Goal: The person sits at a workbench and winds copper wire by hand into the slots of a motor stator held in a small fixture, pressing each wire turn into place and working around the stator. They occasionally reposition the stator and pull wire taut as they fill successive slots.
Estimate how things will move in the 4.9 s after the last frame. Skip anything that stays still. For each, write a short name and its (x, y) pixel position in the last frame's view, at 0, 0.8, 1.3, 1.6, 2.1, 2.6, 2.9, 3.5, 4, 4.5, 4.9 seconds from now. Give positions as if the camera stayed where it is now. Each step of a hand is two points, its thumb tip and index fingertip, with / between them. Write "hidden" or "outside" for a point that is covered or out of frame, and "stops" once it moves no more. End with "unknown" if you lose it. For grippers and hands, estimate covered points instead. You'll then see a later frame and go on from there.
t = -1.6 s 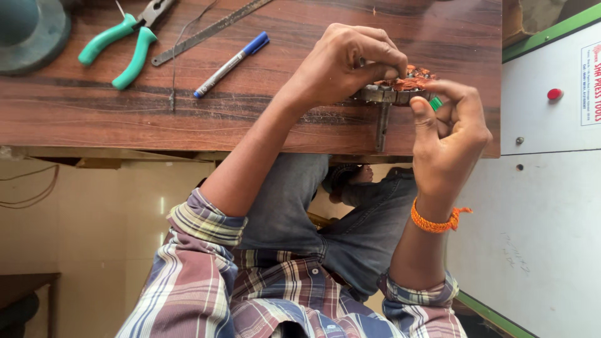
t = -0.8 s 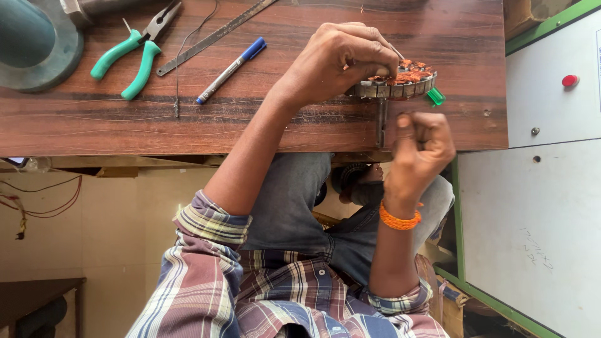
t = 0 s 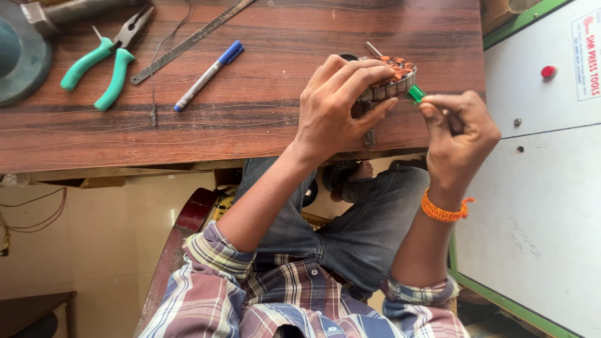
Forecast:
left hand: (393, 99)/(388, 68) (396, 89)/(389, 68) (389, 65)/(398, 53) (374, 76)/(385, 67) (378, 71)/(385, 64) (399, 106)/(399, 64) (398, 104)/(396, 68) (401, 107)/(398, 69) (405, 71)/(403, 48) (385, 75)/(395, 71) (373, 72)/(387, 68)
right hand: (418, 100)/(429, 102) (399, 59)/(410, 57) (399, 50)/(414, 54) (386, 96)/(397, 100) (393, 112)/(396, 125) (417, 107)/(422, 110) (425, 92)/(438, 95) (411, 55)/(418, 56) (403, 40)/(419, 39) (384, 103)/(398, 109) (377, 108)/(385, 118)

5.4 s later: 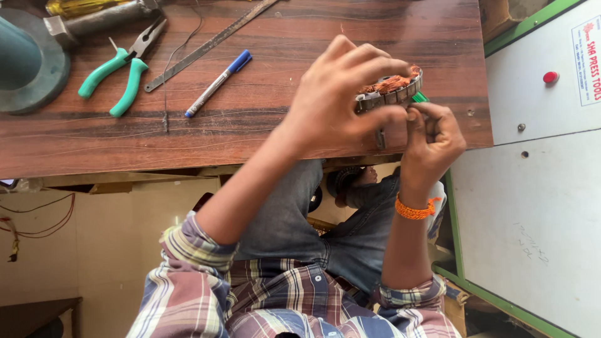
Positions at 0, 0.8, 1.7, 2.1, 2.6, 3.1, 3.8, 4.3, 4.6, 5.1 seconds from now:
motor stator with copper windings: (387, 86) (385, 95) (398, 93) (390, 93) (387, 92) (394, 91) (396, 88) (390, 82) (397, 89) (389, 91)
left hand: (395, 110)/(401, 71) (401, 113)/(393, 83) (409, 73)/(413, 59) (387, 87)/(396, 80) (386, 89)/(395, 76) (404, 111)/(396, 77) (410, 109)/(398, 83) (404, 87)/(393, 65) (399, 74)/(401, 65) (380, 87)/(390, 80)
right hand: (409, 107)/(415, 109) (405, 82)/(420, 80) (406, 57)/(425, 56) (389, 113)/(402, 118) (403, 115)/(412, 123) (425, 91)/(441, 91) (424, 86)/(440, 88) (401, 58)/(420, 56) (402, 58)/(420, 61) (389, 114)/(398, 121)

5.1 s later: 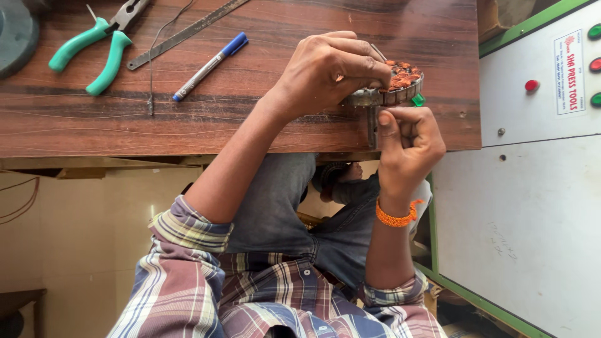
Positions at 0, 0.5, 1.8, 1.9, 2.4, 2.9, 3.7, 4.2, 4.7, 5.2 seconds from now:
motor stator with copper windings: (388, 86) (392, 87) (389, 87) (392, 82) (390, 89) (385, 87) (373, 93) (370, 93) (370, 91) (377, 89)
left hand: (379, 81)/(389, 75) (395, 107)/(401, 70) (409, 91)/(394, 72) (408, 79)/(402, 61) (386, 83)/(393, 75) (388, 90)/(394, 68) (377, 120)/(384, 78) (387, 105)/(382, 76) (371, 81)/(381, 70) (371, 86)/(383, 68)
right hand: (384, 110)/(393, 118) (402, 116)/(405, 121) (406, 61)/(426, 58) (407, 57)/(428, 55) (389, 108)/(402, 111) (398, 115)/(405, 121) (396, 87)/(408, 92) (393, 66)/(400, 64) (377, 97)/(390, 103) (379, 120)/(386, 128)

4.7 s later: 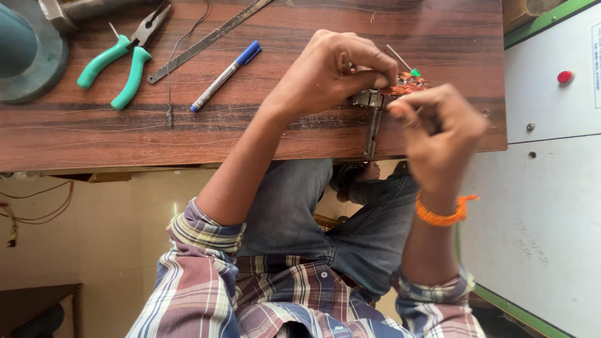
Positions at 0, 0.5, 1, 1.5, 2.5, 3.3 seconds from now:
motor stator with copper windings: (387, 92) (394, 90) (400, 93) (396, 96) (395, 92) (388, 87)
left hand: (387, 82)/(398, 71) (388, 87)/(400, 69) (402, 117)/(403, 77) (405, 119)/(405, 78) (390, 83)/(400, 72) (384, 85)/(392, 66)
right hand: (395, 98)/(408, 103) (396, 120)/(404, 129) (426, 113)/(436, 115) (416, 78)/(429, 81) (385, 113)/(395, 119) (384, 116)/(389, 124)

